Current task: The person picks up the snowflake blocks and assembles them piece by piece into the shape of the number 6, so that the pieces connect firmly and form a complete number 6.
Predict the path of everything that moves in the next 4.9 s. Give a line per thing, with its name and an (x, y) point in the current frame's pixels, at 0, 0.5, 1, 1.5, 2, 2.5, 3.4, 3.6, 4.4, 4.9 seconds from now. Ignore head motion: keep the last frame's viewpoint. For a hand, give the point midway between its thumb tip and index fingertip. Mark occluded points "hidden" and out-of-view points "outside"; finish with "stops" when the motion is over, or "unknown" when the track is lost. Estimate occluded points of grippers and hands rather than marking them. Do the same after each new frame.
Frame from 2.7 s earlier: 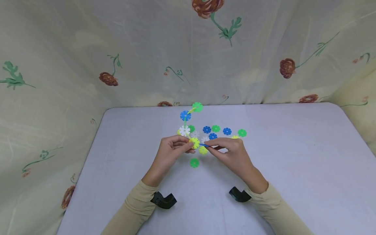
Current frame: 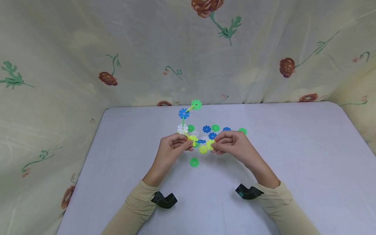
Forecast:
snowflake block chain assembly: (183, 129) (184, 130) (184, 130) (184, 131) (186, 128) (191, 122) (183, 121) (183, 121) (184, 122) (187, 122)
yellow snowflake block: (210, 145) (210, 144) (208, 144) (207, 145) (205, 149) (202, 147) (194, 142) (194, 142) (196, 143) (197, 145)
green snowflake block: (235, 149) (235, 149) (235, 149) (235, 149) (235, 149) (235, 149) (235, 149) (236, 149) (214, 141) (207, 144)
left hand: (195, 141) (197, 143) (196, 143) (196, 143) (195, 142) (202, 148) (196, 142) (196, 142) (197, 143) (198, 144)
right hand: (215, 142) (214, 142) (213, 143) (211, 144) (210, 146) (208, 146) (236, 146) (236, 148) (220, 141) (213, 145)

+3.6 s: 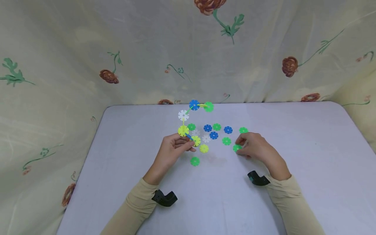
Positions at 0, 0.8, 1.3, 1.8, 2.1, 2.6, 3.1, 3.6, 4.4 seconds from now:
green snowflake block: (237, 148) (215, 140) (208, 144) (207, 145) (206, 147) (205, 147) (204, 143) (203, 141) (201, 139)
green snowflake block: (195, 161) (195, 161) (195, 161) (195, 161) (195, 161) (195, 161) (195, 161) (196, 162) (211, 137)
right hand: (237, 147) (222, 140) (214, 144) (214, 146) (213, 146) (211, 147) (204, 151) (199, 159) (216, 135)

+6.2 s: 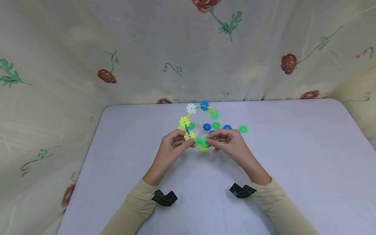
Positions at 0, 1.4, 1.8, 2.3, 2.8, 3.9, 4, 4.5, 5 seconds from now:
snowflake block chain assembly: (185, 121) (182, 115) (181, 114) (180, 113) (181, 114) stops
yellow snowflake block: (190, 136) (183, 130) (182, 130) (181, 129) (182, 130) stops
green snowflake block: (196, 140) (190, 136) stops
green snowflake block: (203, 142) (196, 140) (195, 140) (195, 139) (195, 140) stops
yellow snowflake block: (203, 149) (203, 149) (205, 150) (206, 138) (204, 139) (202, 141) stops
right hand: (209, 139) (206, 145) (208, 146) (212, 136) (209, 139) (208, 141) stops

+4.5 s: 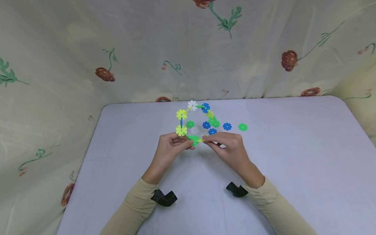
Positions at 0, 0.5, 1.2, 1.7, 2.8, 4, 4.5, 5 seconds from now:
green snowflake block: (227, 136) (227, 136) (227, 136) (227, 136) (224, 139) (211, 137) stops
right hand: (207, 140) (206, 141) (207, 139) (219, 133) (227, 136) (218, 134) (216, 136) (215, 138)

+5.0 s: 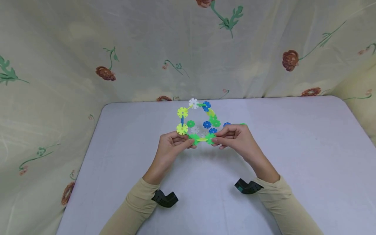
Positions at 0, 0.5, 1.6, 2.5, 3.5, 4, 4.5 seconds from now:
yellow snowflake block: (183, 129) (182, 129) (184, 120) (178, 114) stops
green snowflake block: (190, 136) (190, 136) (186, 128) (179, 122) stops
green snowflake block: (196, 140) (196, 140) (189, 134) (180, 130) stops
yellow snowflake block: (202, 140) (202, 140) (197, 138) (188, 134) stops
green snowflake block: (210, 139) (210, 140) (204, 141) (196, 138) stops
right hand: (216, 137) (216, 138) (210, 139) (206, 141) (208, 136) (211, 139) (213, 139)

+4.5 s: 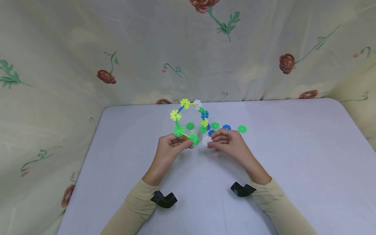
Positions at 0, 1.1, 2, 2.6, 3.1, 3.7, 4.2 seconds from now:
right hand: (212, 141) (209, 141) (207, 145) (214, 136) (215, 133) (217, 134) (218, 131)

